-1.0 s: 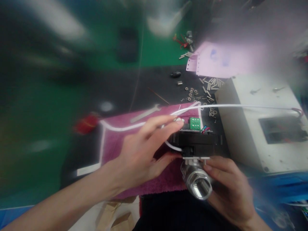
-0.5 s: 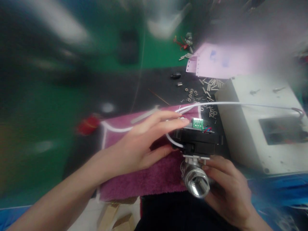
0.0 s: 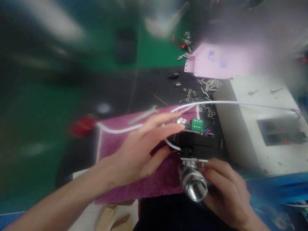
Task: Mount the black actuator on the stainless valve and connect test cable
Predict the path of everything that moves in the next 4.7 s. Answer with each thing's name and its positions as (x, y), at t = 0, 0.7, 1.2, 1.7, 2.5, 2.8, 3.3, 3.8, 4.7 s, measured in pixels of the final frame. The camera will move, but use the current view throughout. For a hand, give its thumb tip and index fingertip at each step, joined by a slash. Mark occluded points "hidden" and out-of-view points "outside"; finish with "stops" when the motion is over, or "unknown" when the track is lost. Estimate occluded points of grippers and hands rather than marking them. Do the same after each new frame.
black actuator with stainless valve: (194, 156) (194, 153) (194, 153) (194, 153) (195, 154) (194, 154) (195, 154) (193, 153) (200, 160)
left hand: (165, 143)/(184, 128) (167, 146)/(181, 129) (167, 146)/(179, 130) (167, 145)/(176, 129) (169, 146)/(179, 130) (168, 146)/(178, 130) (169, 146)/(180, 132) (168, 145)/(178, 129) (212, 155)/(209, 134)
right hand: (204, 181)/(201, 174) (203, 179)/(201, 171) (204, 178)/(203, 172) (204, 178)/(202, 172) (204, 177)/(203, 171) (203, 179)/(201, 172) (203, 179)/(202, 172) (202, 179)/(201, 173) (203, 179)/(203, 181)

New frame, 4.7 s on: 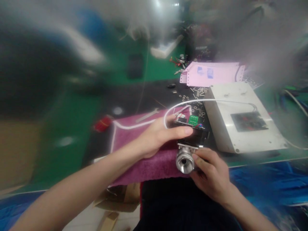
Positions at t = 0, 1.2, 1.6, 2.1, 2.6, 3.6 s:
black actuator with stainless valve: (188, 143) (188, 140) (191, 136) (189, 135) (189, 134) (187, 136)
left hand: (191, 133)/(194, 124) (183, 126)/(187, 114) (184, 122)/(189, 112) (182, 119)/(187, 113) (183, 119)/(187, 112) (188, 124)/(191, 114)
right hand: (194, 163)/(191, 160) (183, 175)/(198, 138) (177, 161)/(190, 136) (178, 159)/(189, 141) stops

